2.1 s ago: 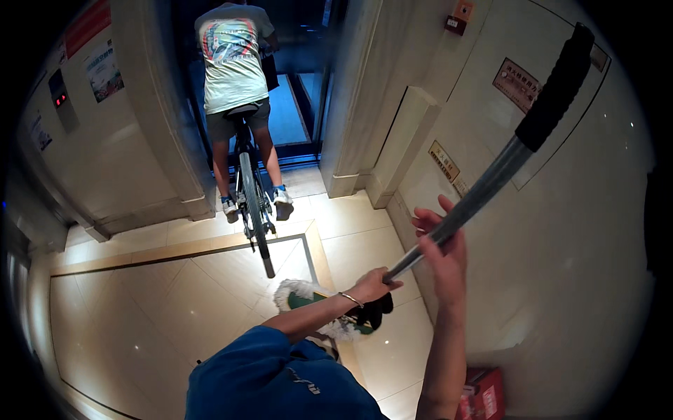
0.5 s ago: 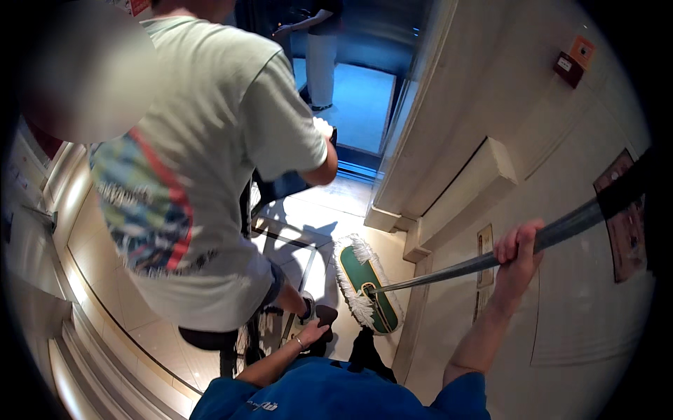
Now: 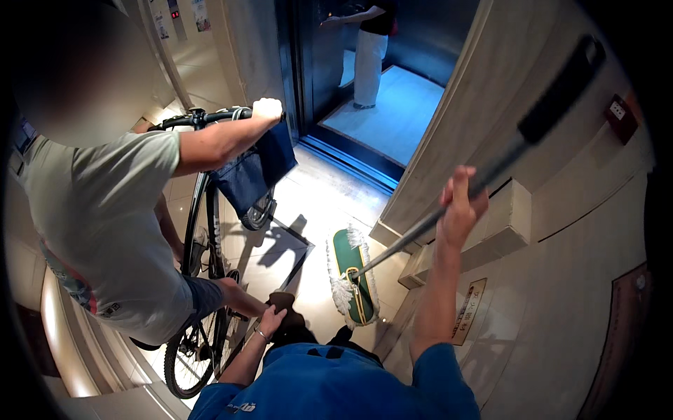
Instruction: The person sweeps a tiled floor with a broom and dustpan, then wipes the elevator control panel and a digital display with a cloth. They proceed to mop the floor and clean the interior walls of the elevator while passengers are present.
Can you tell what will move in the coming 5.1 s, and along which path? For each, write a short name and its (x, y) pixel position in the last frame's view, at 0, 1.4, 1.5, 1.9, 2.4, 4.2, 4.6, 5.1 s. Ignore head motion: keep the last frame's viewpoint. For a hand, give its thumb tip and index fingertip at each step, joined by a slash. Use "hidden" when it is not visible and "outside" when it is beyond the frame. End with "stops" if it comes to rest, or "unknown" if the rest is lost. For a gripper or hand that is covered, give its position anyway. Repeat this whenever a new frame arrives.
green flat dust mop with metal handle: (410, 236) (424, 166) (428, 160) (438, 144) (451, 103) (501, 79) (492, 97) (496, 86)
brown cleaning cloth: (284, 311) (324, 232) (330, 210) (352, 152) (383, 112) (457, 80) (478, 100) (498, 115)
left hand: (286, 311)/(282, 312) (328, 234)/(327, 230) (333, 215)/(331, 211) (354, 154)/(352, 153) (385, 113)/(382, 114) (458, 76)/(457, 76) (478, 96)/(476, 96) (496, 111)/(500, 112)
right hand: (466, 172)/(464, 179) (445, 152)/(442, 157) (453, 146)/(450, 149) (463, 133)/(460, 137) (483, 89)/(482, 94) (513, 70)/(511, 71) (503, 85)/(503, 88) (496, 116)/(491, 115)

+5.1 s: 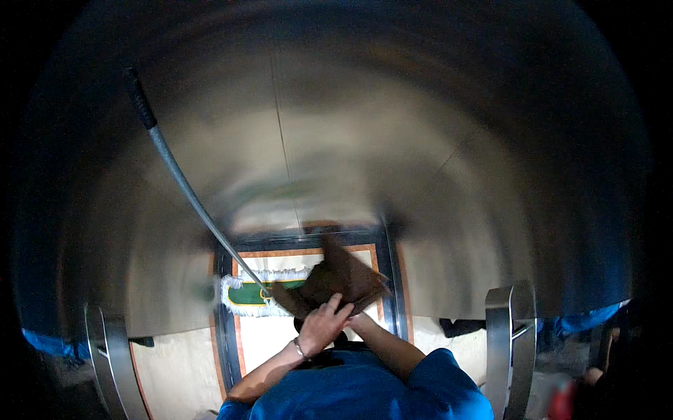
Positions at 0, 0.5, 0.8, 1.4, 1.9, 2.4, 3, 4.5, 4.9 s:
brown cleaning cloth: (334, 283) (462, 146) (296, 174) (395, 189) (432, 191) (214, 40) (192, 128) (152, 308) hidden
left hand: (342, 323)/(345, 306) (234, 318)/(232, 306) (224, 328)/(220, 320) (268, 351)/(262, 346) (276, 346)/(269, 340) (269, 317)/(260, 311) (261, 354)/(254, 352) (249, 360)/(244, 356) (218, 411)/(218, 407)
right hand: (334, 290)/(321, 293) (425, 118)/(439, 117) (241, 147)/(248, 132) (369, 159)/(378, 152) (415, 173)/(417, 163) (240, 89)/(213, 72) (208, 131)/(191, 131) (142, 296)/(133, 286) unknown

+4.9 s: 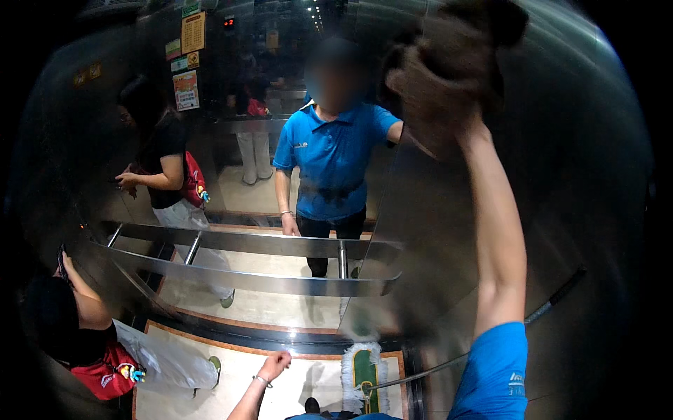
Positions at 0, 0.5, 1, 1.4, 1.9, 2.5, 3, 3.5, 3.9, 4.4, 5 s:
brown cleaning cloth: (447, 79) (339, 228) (315, 214) outside (333, 169) (312, 240) (267, 112) (231, 48) (272, 312) (275, 286) (357, 260)
left hand: (288, 358)/(287, 356) (279, 278)/(291, 285) (273, 276)/(285, 282) (276, 276)/(287, 282) (277, 278)/(286, 286) (290, 272)/(298, 279) (300, 285)/(307, 288) (302, 319)/(304, 314) (282, 363)/(285, 357) (287, 362)/(297, 359) (295, 346)/(310, 345)
right hand: (422, 86)/(426, 63) (344, 222)/(339, 200) (311, 223)/(306, 208) (397, 13)/outside (317, 146)/(316, 141) (296, 247)/(280, 243) (240, 158)/(227, 144) (227, 99)/(219, 77) (261, 329)/(245, 324) (307, 300)/(275, 292) (374, 295)/(350, 284)

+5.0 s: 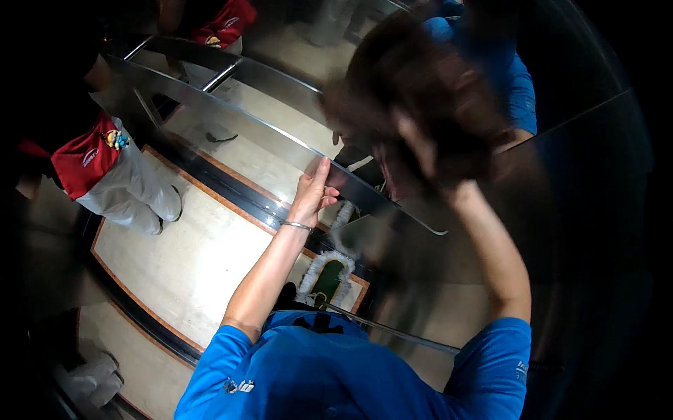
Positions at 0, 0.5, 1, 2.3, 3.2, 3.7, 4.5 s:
brown cleaning cloth: (421, 110) (482, 175) (460, 273) (370, 143) (351, 103) (328, 62) outside
left hand: (325, 159)/(330, 172) (354, 187)/(352, 201) (356, 199)/(347, 205) (273, 150)/(262, 142) (301, 174)/(297, 164) (277, 161)/(266, 153) (252, 158)/(242, 144)
right hand: (416, 145)/(406, 123) (459, 202)/(457, 186) (465, 269)/(465, 261) (351, 158)/(368, 156) (284, 65)/(287, 49) (336, 65)/(349, 50) outside

